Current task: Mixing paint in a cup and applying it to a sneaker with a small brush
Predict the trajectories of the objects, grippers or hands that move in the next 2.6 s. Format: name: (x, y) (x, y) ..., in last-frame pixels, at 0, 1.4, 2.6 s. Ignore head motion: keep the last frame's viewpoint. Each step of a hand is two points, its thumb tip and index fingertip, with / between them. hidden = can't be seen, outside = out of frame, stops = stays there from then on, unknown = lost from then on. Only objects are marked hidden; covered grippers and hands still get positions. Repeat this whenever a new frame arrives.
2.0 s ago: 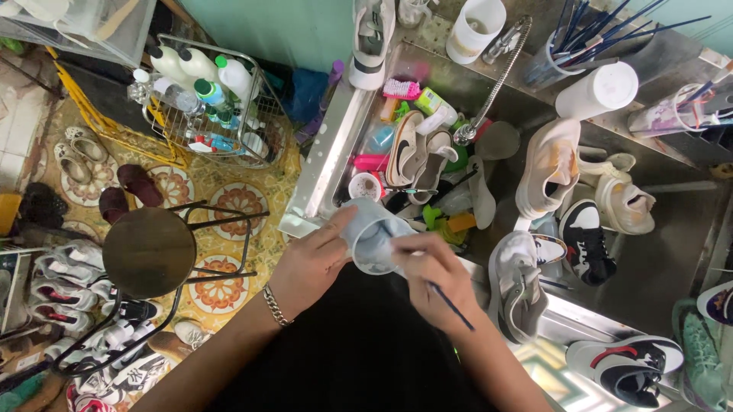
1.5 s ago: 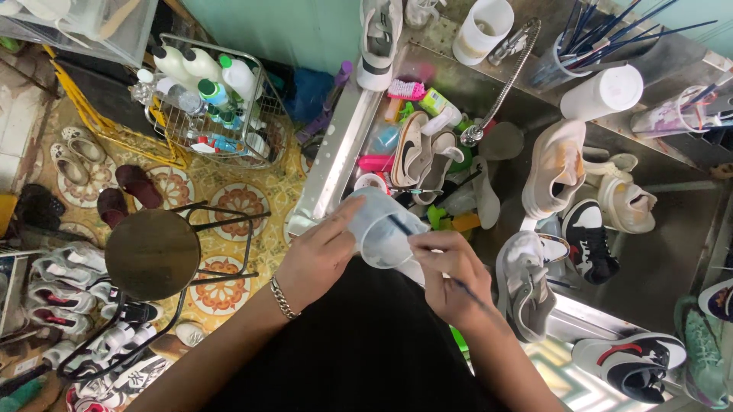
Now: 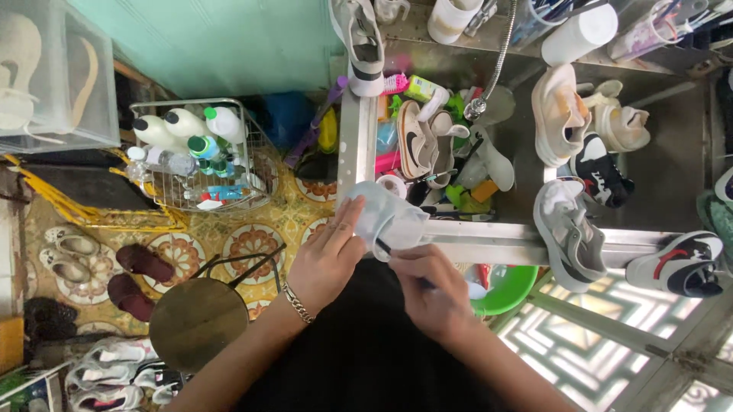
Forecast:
translucent plastic cup: (384, 220) (368, 230) (363, 237)
blue-handled paintbrush: (415, 275) (398, 283) (410, 275)
left hand: (355, 229)/(351, 249) (339, 238)/(329, 257) (341, 255)/(328, 266)
right hand: (395, 253)/(396, 262) (391, 270)/(373, 264) (378, 253)/(380, 264)

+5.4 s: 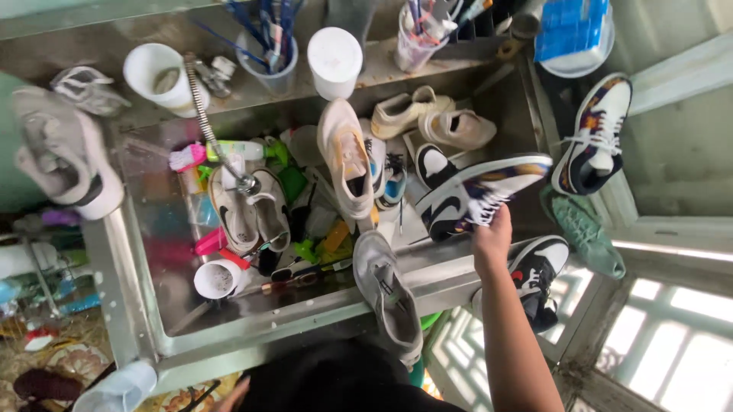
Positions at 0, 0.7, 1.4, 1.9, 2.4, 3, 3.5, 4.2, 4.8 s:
navy and white patterned Nike sneaker: (481, 195) (251, 294) outside outside outside outside outside outside outside
left hand: (253, 401)/(253, 366) outside/(227, 389) outside outside outside outside outside outside outside
right hand: (474, 219)/(479, 200) (274, 343)/(290, 313) outside outside (123, 402)/(152, 376) (122, 376)/(120, 374) (98, 354)/(102, 355) outside outside

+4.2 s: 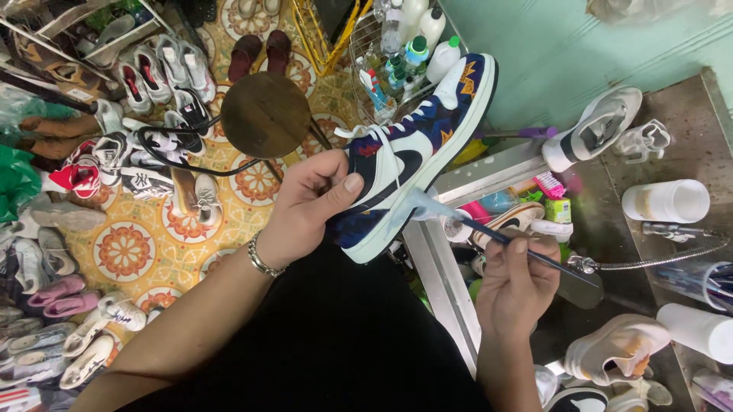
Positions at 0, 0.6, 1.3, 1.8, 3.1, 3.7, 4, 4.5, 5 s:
blue-handled paintbrush: (521, 248) (502, 285) (493, 290) (490, 285) (520, 263) (536, 255) (521, 259) (469, 210) (472, 214)
navy and white patterned Nike sneaker: (407, 158) (413, 164) (407, 165) (402, 167) (396, 191) (389, 194) (384, 195) (338, 154) (338, 167)
left hand: (359, 178)/(328, 197) (363, 184)/(331, 204) (364, 186)/(327, 207) (365, 191)/(327, 211) (340, 204)/(305, 223) (336, 207)/(300, 226) (334, 211)/(299, 227) (310, 195)/(280, 167) (313, 185)/(305, 170)
right hand: (517, 245)/(525, 247) (501, 279)/(514, 279) (502, 287)/(517, 287) (500, 283)/(515, 283) (539, 261)/(545, 270) (545, 250)/(553, 265) (526, 249)/(537, 266) (451, 203)/(456, 203) (454, 211)/(458, 211)

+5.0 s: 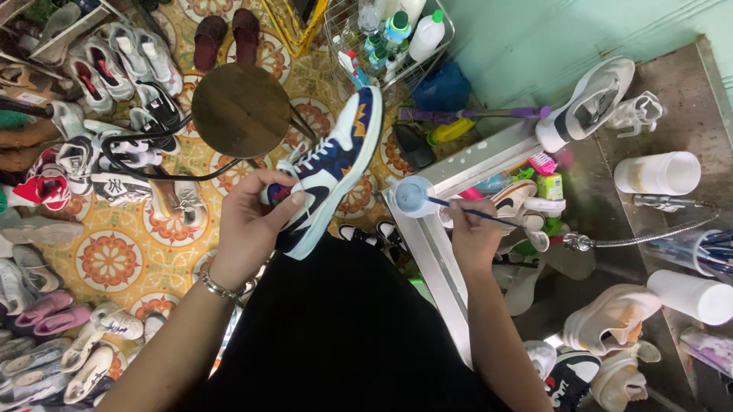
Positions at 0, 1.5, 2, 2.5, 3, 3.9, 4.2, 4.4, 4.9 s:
blue-handled paintbrush: (470, 211) (568, 296) (558, 323) (565, 333) (558, 348) (587, 328) (589, 333) (616, 316) (592, 356)
navy and white patterned Nike sneaker: (326, 175) (436, 229) (442, 235) (442, 235) (443, 235) (424, 250) (420, 249) (418, 252) (411, 251)
left hand: (302, 197)/(291, 182) (403, 230)/(401, 208) (406, 233)/(403, 220) (406, 234)/(403, 219) (405, 234)/(402, 219) (379, 254)/(371, 247) (374, 256)/(366, 250) stops
right hand: (450, 205)/(453, 205) (581, 298)/(591, 312) (560, 317)/(571, 328) (563, 328)/(576, 340) (549, 341)/(565, 352) (597, 322)/(611, 335) (597, 328)/(613, 341) (621, 313)/(634, 330) (583, 333)/(607, 357)

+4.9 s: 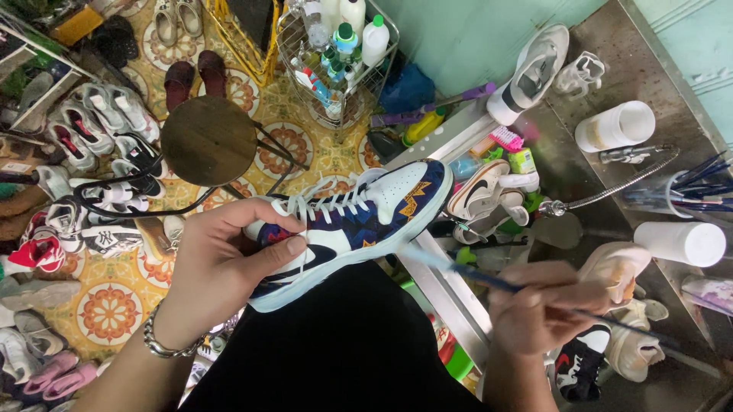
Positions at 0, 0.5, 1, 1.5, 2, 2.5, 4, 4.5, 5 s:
blue-handled paintbrush: (544, 302) (543, 295) (547, 250) (419, 201) (443, 199) (464, 230) (475, 255) (474, 259) (465, 273)
navy and white patterned Nike sneaker: (347, 229) (347, 227) (343, 223) (256, 181) (265, 200) (293, 173) (313, 197) (313, 197) (301, 203)
left hand: (306, 240)/(298, 238) (304, 240)/(298, 236) (301, 231)/(293, 224) (250, 181)/(227, 165) (273, 222)/(226, 157) (284, 199)/(295, 174) (296, 238)/(302, 239) (294, 235)/(305, 237) (288, 217)/(310, 216)
right hand: (531, 281)/(558, 300) (529, 273)/(555, 290) (547, 248)/(556, 265) (392, 196)/(395, 196) (434, 194)/(443, 195) (476, 223)/(488, 235) (469, 255)/(485, 262) (470, 255)/(487, 263) (449, 276)/(469, 279)

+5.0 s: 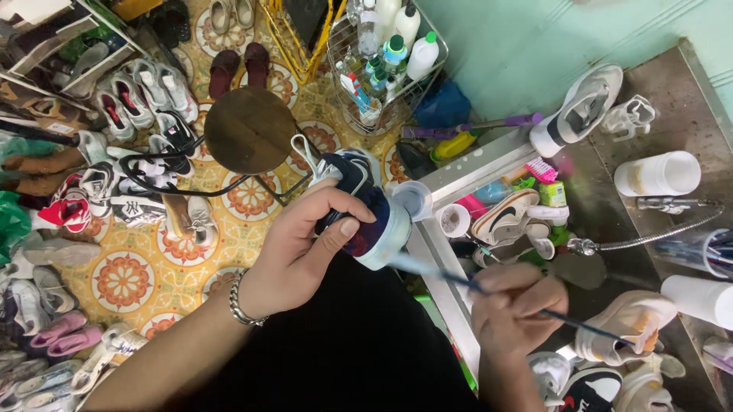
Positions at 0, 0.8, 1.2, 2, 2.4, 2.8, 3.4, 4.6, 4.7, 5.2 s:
blue-handled paintbrush: (510, 300) (451, 224) (486, 223) (557, 304) (560, 321) (556, 321) (578, 301) (545, 311) (554, 305) (495, 321)
navy and white patterned Nike sneaker: (363, 208) (294, 162) (311, 143) (402, 225) (406, 234) (404, 235) (404, 239) (374, 229) (371, 229) (363, 228)
left hand: (351, 220)/(368, 221) (303, 211)/(311, 183) (312, 154)/(310, 100) (440, 175)/(467, 120) (449, 187)/(475, 135) (446, 187)/(468, 140) (442, 201)/(465, 157) (432, 151)/(448, 119) (430, 150)/(446, 117) (421, 146)/(436, 117)
right hand: (492, 301)/(512, 307) (419, 214)/(424, 212) (482, 216)/(487, 220) (553, 299)/(576, 318) (555, 314)/(579, 332) (552, 314)/(575, 333) (575, 300)/(598, 312) (527, 302)/(551, 318) (528, 292)/(552, 315) (479, 318)/(505, 330)

